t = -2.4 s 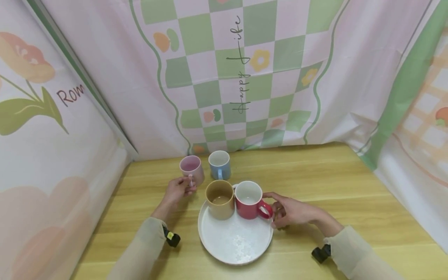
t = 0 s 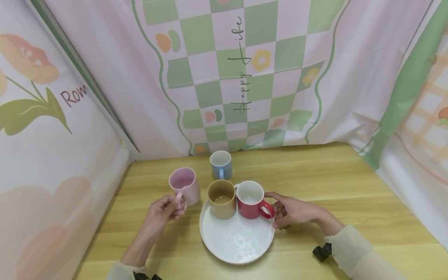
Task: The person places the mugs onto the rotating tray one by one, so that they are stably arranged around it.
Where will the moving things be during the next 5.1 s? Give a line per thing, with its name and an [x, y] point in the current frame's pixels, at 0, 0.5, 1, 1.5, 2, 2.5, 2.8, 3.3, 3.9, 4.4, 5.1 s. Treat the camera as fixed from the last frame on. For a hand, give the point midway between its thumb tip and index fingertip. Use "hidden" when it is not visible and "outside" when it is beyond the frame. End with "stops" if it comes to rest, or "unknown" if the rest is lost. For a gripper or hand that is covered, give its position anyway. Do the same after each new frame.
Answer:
pink mug: [185, 186] [188, 191] [190, 198] [198, 205] [215, 212] [228, 215] [236, 216] [245, 222] [253, 226] stops
left hand: [191, 202] [193, 210] [194, 220] [201, 229] [215, 238] [227, 238] [236, 239] [245, 243] [250, 247] [252, 249] [250, 246]

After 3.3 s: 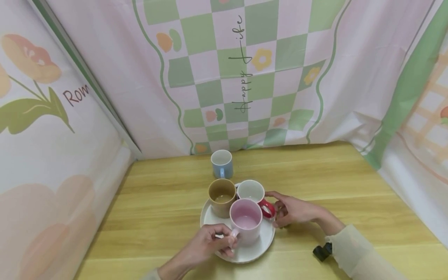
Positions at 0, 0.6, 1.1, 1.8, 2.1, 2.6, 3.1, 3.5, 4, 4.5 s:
pink mug: [246, 221] [253, 225] stops
left hand: [245, 242] [250, 246] [252, 248] [250, 245] [250, 244] [255, 245] [248, 237] [235, 223] [222, 209] [212, 195]

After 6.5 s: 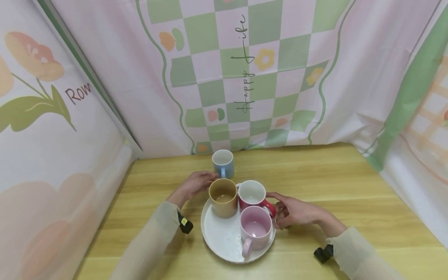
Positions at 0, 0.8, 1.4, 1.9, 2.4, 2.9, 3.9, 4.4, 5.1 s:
light blue mug: [223, 163] [223, 164] [221, 165] [217, 167] [217, 166] [217, 166] [210, 167] [203, 169] [197, 174]
left hand: [225, 176] [231, 176] [225, 176] [217, 172] [217, 172] [217, 172] [209, 173] [201, 176] [194, 183]

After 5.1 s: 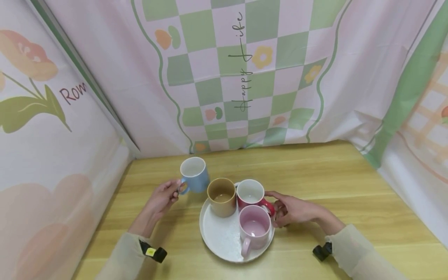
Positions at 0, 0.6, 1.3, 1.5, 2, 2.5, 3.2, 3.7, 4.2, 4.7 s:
light blue mug: [195, 174] [191, 182] [189, 193] [190, 196] [195, 204] [209, 216] [221, 221] [224, 224] stops
left hand: [192, 182] [186, 191] [181, 203] [180, 206] [183, 214] [195, 223] [208, 228] [211, 229] [213, 228] [216, 228]

